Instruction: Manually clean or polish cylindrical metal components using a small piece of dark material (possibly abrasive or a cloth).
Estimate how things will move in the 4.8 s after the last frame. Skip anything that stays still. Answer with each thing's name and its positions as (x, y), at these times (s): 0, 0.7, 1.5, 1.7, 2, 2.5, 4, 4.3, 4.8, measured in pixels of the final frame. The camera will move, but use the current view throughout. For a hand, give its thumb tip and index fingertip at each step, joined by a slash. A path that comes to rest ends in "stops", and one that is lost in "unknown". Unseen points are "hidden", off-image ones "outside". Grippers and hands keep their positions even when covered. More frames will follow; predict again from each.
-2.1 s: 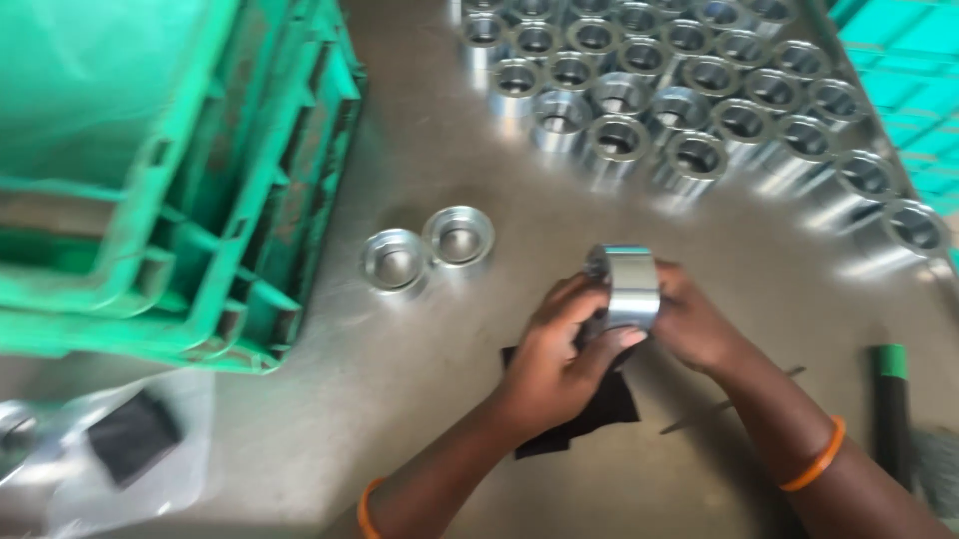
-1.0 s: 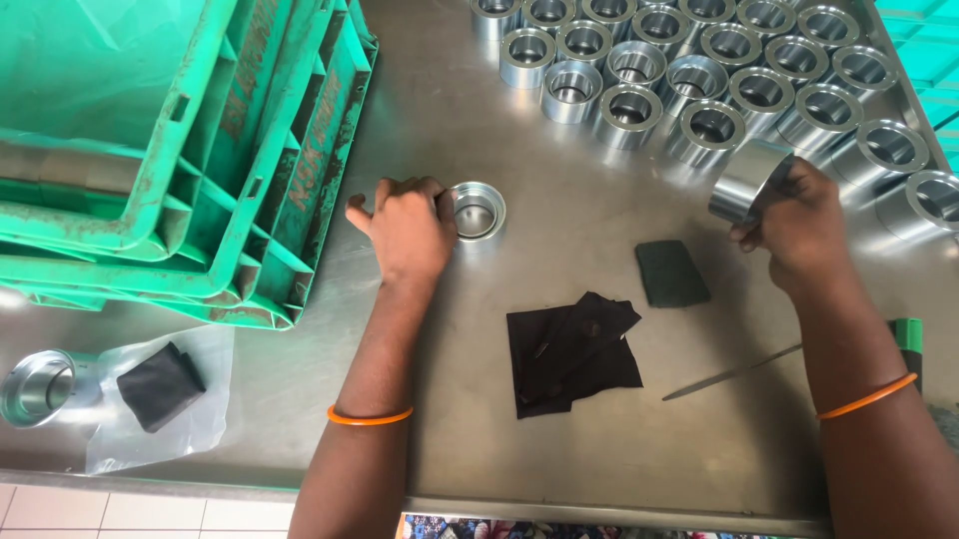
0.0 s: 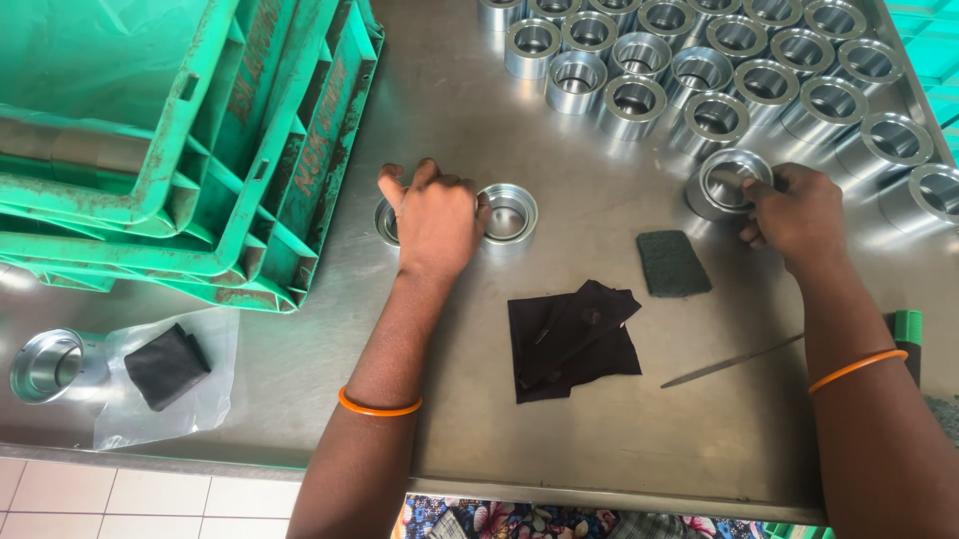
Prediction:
shiny metal ring: (730, 184) (726, 184) (716, 183) (716, 184) (691, 193) stops
shiny metal ring: (506, 216) (506, 217) (599, 305) (593, 283) (587, 263) (576, 259) (565, 246) (558, 243) (534, 229)
left hand: (482, 206)/(466, 207) (522, 261)/(479, 188) (583, 304)/(560, 297) (580, 300)/(567, 293) (572, 276)/(585, 272) (558, 269)/(587, 247) (555, 264)/(559, 206) (555, 268)/(550, 197) (568, 278)/(520, 194)
right hand: (749, 183)/(752, 187) (742, 184)/(751, 190) (729, 184)/(745, 183) (728, 182)/(749, 178) (660, 254)/(691, 252) (572, 300)/(573, 289) (555, 298)/(555, 281) (555, 299)/(561, 288) (612, 238)/(631, 234)

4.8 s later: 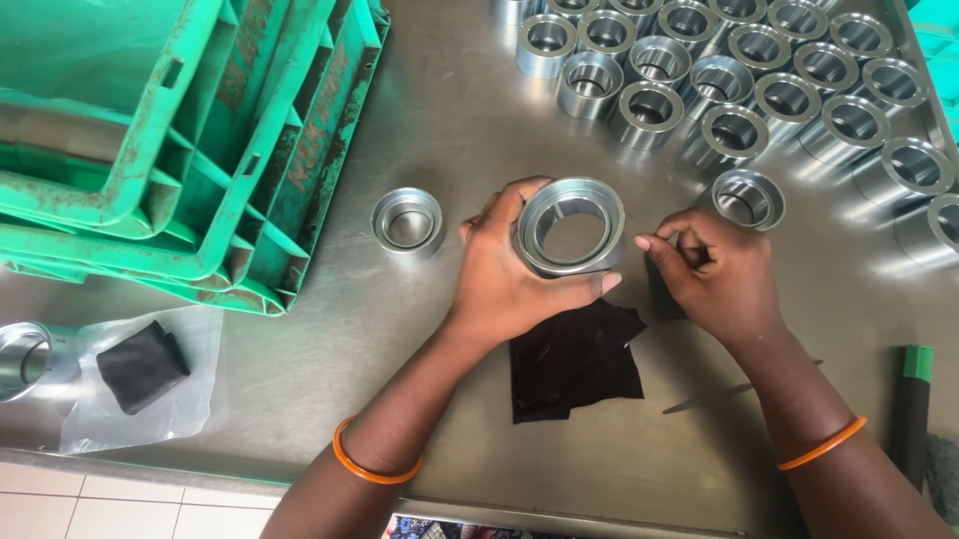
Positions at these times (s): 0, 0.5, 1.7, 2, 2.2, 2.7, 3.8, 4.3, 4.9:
shiny metal ring: (745, 202) (745, 202) (676, 226) (658, 254) (656, 240) (672, 244) (642, 241) (584, 246) (571, 278)
shiny metal ring: (571, 228) (580, 232) (468, 170) stops
left hand: (605, 283)/(560, 189) (612, 305)/(552, 177) (554, 222)/(511, 171) (654, 287)/(663, 286) (657, 292)/(657, 267) (656, 306)/(657, 269) (612, 258)/(630, 244) (518, 196)/(599, 205) (547, 261)/(580, 161)
right hand: (645, 241)/(667, 238) (639, 268)/(643, 252) (684, 232)/(692, 179) (647, 251)/(637, 213) (639, 267)/(620, 245) (637, 250)/(652, 194) (651, 245)/(645, 207) (587, 319)/(584, 286) (584, 385)/(570, 319)

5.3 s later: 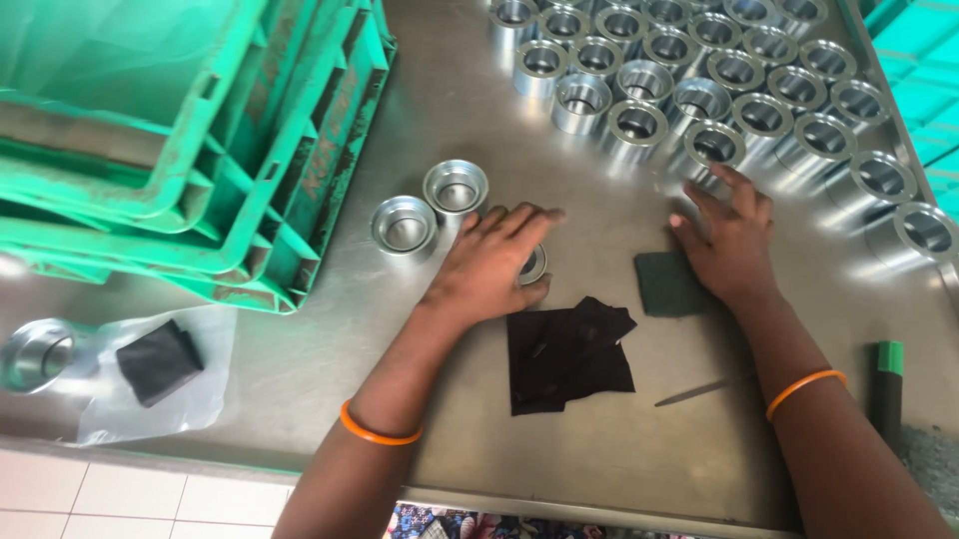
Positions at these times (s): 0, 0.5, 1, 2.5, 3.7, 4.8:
shiny metal ring: (523, 264) (480, 219) stops
shiny metal ring: (712, 151) (712, 151) (712, 151) (712, 151) (712, 151) (707, 175)
left hand: (545, 286)/(557, 207) (477, 212)/(470, 204) (499, 201)/(466, 190) (495, 200)/(466, 190) (497, 200)/(467, 203) (485, 174)/(465, 170)
right hand: (671, 223)/(678, 190) (677, 230)/(681, 200) (681, 227)/(691, 203) (678, 227)/(692, 207) (674, 229)/(680, 200) (693, 197)/(710, 174)

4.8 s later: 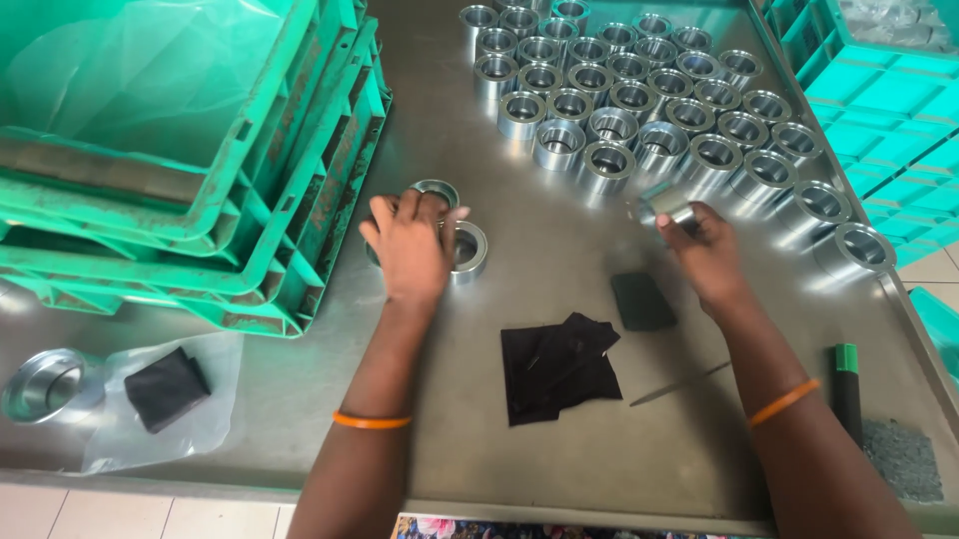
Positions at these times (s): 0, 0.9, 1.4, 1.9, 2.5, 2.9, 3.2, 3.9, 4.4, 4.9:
shiny metal ring: (664, 208) (592, 270) (589, 274) (590, 264) (548, 244) (540, 273) (530, 278) (507, 260) (489, 254) (489, 254)
shiny metal ring: (605, 166) (605, 166) (605, 166) (605, 166) (605, 166) (605, 166) (605, 166) (609, 210) (612, 292) (611, 278)
left hand: (465, 211)/(446, 208) (593, 311)/(588, 287) (594, 314)/(588, 290) (596, 308)/(587, 286) (499, 226)/(544, 229) (479, 228)/(558, 235) (497, 226)/(530, 219) (526, 292)/(531, 250) (613, 323)/(615, 316) (610, 324)/(604, 296)
right hand: (655, 228)/(668, 208) (580, 286)/(569, 256) (577, 279)/(577, 232) (583, 281)/(568, 246) (559, 283)/(567, 225) (567, 313)/(559, 287) (539, 355)/(519, 300) (591, 245)/(576, 219) (617, 287)/(599, 255) (601, 295)/(585, 260)

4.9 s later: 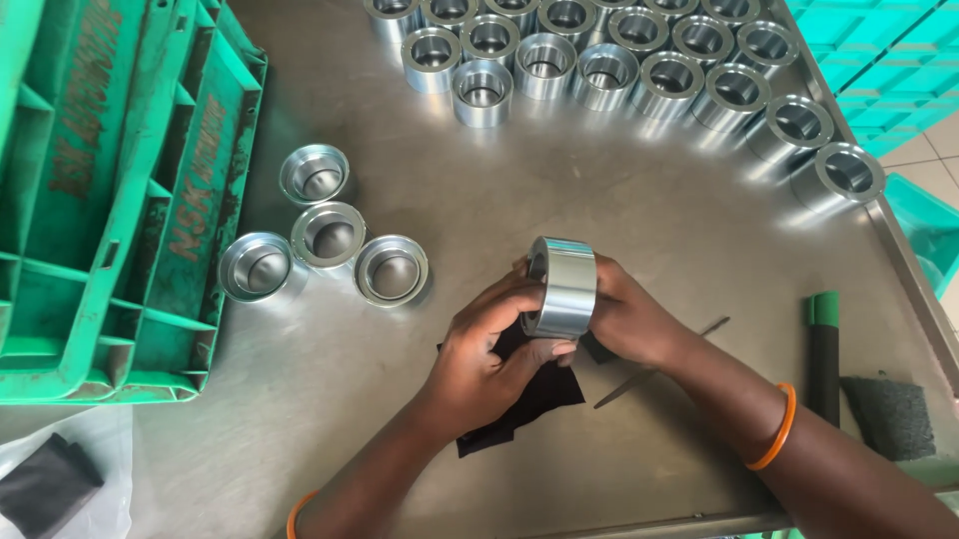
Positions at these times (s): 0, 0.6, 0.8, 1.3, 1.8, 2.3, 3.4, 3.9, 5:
shiny metal ring: (562, 286) (565, 289) (555, 295) (477, 288) (495, 298) (421, 227) (404, 229) stops
shiny metal ring: (839, 178) (839, 178) (839, 178) (839, 178) (839, 178) hidden (575, 284) (571, 287) (502, 305)
left hand: (566, 346)/(556, 309) (569, 348)/(552, 305) (565, 341)/(552, 309) (404, 246)/(496, 234) (517, 278)/(494, 199) (458, 231)/(450, 192) (584, 339)/(573, 305) (584, 337)/(566, 300) (447, 235)/(516, 244)
right hand: (557, 293)/(531, 251) (560, 288)/(532, 253) (551, 288)/(535, 234) (521, 358)/(503, 308) (558, 286)/(554, 240) (705, 199)/(707, 144) (560, 281)/(549, 236) (549, 285)/(541, 242) (498, 382)/(480, 303)

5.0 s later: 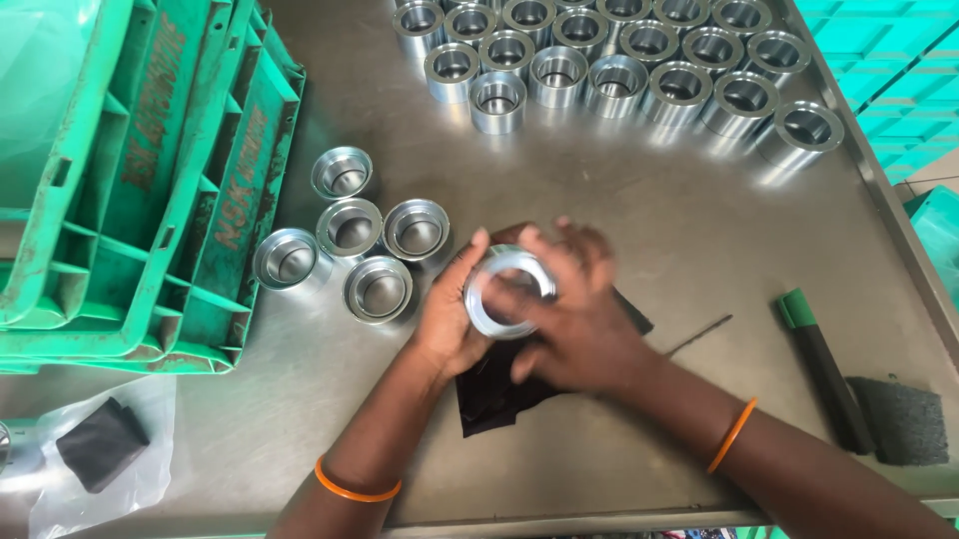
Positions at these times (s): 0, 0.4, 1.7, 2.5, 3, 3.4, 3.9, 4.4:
shiny metal ring: (508, 292) (491, 287) (402, 304) stops
shiny metal ring: (800, 135) (812, 130) (571, 269) (576, 272) (566, 267) (547, 273) (588, 328) (600, 327)
dark green scouring pad: (631, 314) (631, 314) (631, 314) (631, 314) (631, 314) (631, 314) (610, 309) hidden
left hand: (460, 232)/(525, 242) (524, 290)/(511, 232) (579, 318)/(568, 283) (580, 321)/(562, 283) (578, 322)/(560, 265) (561, 317)/(544, 282) (602, 374)/(593, 311) (605, 366)/(605, 324)
right hand: (504, 364)/(488, 291) (716, 171)/(784, 121) (568, 275)/(548, 239) (569, 279)/(553, 228) (561, 289)/(548, 280) (567, 299)/(557, 269) (608, 220)/(568, 247) (545, 251)/(538, 266)

